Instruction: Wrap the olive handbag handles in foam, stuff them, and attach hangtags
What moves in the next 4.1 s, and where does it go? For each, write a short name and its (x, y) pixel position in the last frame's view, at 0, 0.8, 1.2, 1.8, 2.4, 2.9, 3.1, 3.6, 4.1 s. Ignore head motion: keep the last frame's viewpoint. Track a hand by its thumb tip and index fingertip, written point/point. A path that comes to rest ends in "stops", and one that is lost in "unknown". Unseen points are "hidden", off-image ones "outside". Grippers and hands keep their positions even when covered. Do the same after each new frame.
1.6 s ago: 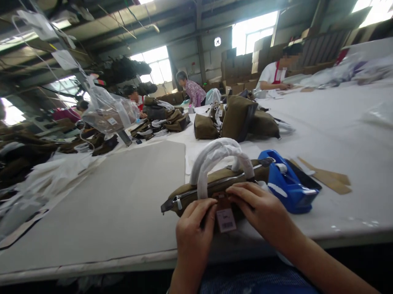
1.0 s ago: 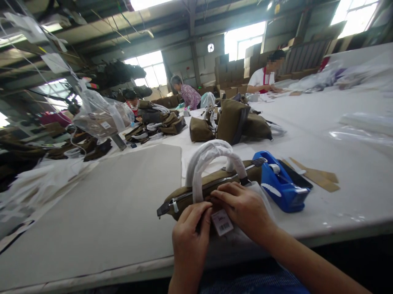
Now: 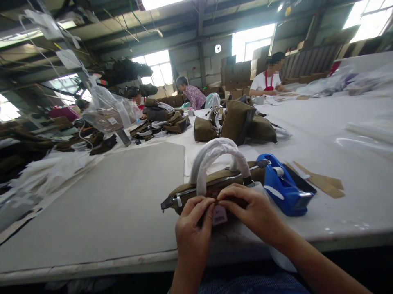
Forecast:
olive handbag with foam-wrapped handles: (214, 190) (212, 192) (211, 193) (212, 192) (214, 191) (219, 198) (219, 198) (221, 207) (247, 215)
barcode hangtag: (219, 214) (223, 222) (224, 223) (222, 224) (223, 229) stops
left hand: (211, 206)/(216, 202) (209, 206)/(210, 197) (209, 208)/(211, 196) (210, 208)/(213, 198) (210, 208)/(215, 199) (188, 214)/(164, 198) (189, 211)/(171, 195) (163, 217)/(136, 202) (227, 167)/(235, 153)
right hand: (222, 202)/(218, 202) (218, 201)/(217, 192) (223, 198)/(218, 192) (224, 199)/(218, 193) (223, 201)/(214, 196) (261, 200)/(261, 194) (266, 182)/(260, 174) (270, 189)/(266, 174) (264, 173)/(262, 165)

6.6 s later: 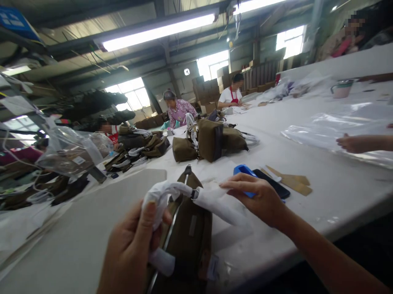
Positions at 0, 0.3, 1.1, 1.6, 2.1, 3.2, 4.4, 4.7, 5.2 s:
olive handbag with foam-wrapped handles: (187, 237) (208, 254) (198, 269) (210, 269) (203, 283) outside outside outside (208, 271)
white paper handle band: hidden (223, 201) (208, 207) (191, 198) (192, 202) (191, 194) (201, 191) (193, 198) (215, 220)
left hand: (158, 201)/(167, 216) (222, 207)/(211, 195) (198, 194)/(200, 194) (182, 206)/(180, 184) (184, 198)/(184, 193) (185, 197)/(190, 188) (194, 196)/(185, 179) (177, 186)/(168, 176) (196, 195)/(193, 185)
right hand: (229, 193)/(220, 189) (231, 205)/(224, 176) (211, 213)/(212, 225) (196, 206)/(204, 218) (210, 213)/(206, 204) (192, 197)/(192, 204) (199, 201)/(199, 191) (206, 206)/(197, 206) (229, 187)/(219, 181)

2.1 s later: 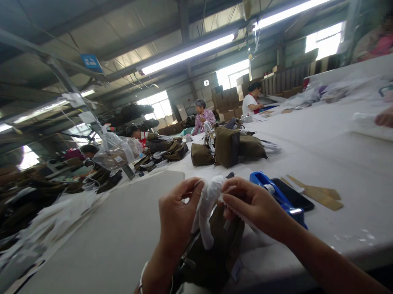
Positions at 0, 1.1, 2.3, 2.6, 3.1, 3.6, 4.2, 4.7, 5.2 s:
olive handbag with foam-wrapped handles: (215, 245) (218, 247) (222, 246) (224, 248) (219, 242) (211, 217) (202, 220) (212, 234) (208, 239)
white paper handle band: (209, 189) (208, 181) (215, 178) (210, 183) (226, 206) hidden hidden hidden hidden
left hand: (203, 185)/(203, 183) (204, 182)/(208, 176) (211, 181)/(204, 169) (199, 173)/(193, 165) (211, 184)/(209, 179) (203, 181)/(202, 169) (164, 229)/(170, 221) (185, 211)/(188, 203) (219, 249)/(210, 221)
right hand: (222, 197)/(220, 193) (209, 181)/(209, 189) (214, 184)/(214, 177) (219, 189)/(212, 190) (240, 183)/(232, 178) (244, 191)/(237, 186) (234, 198)/(230, 190) (224, 202)/(215, 197) (214, 260)/(208, 223)

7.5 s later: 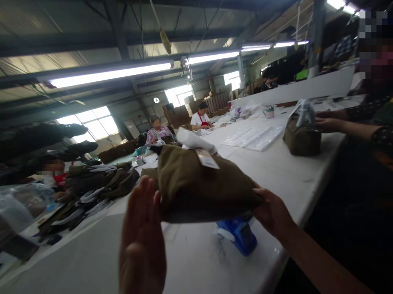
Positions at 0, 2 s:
olive handbag with foam-wrapped handles: (200, 186) (214, 165)
left hand: (130, 243)/(131, 193) (180, 216)/(181, 205)

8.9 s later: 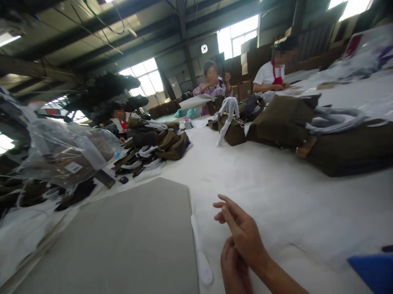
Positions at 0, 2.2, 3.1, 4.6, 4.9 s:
olive handbag with foam-wrapped handles: (131, 163) (131, 163) (139, 176) hidden hidden
left hand: (238, 243)/(241, 239) (201, 165)/(199, 162) (147, 180)/(144, 185) unknown

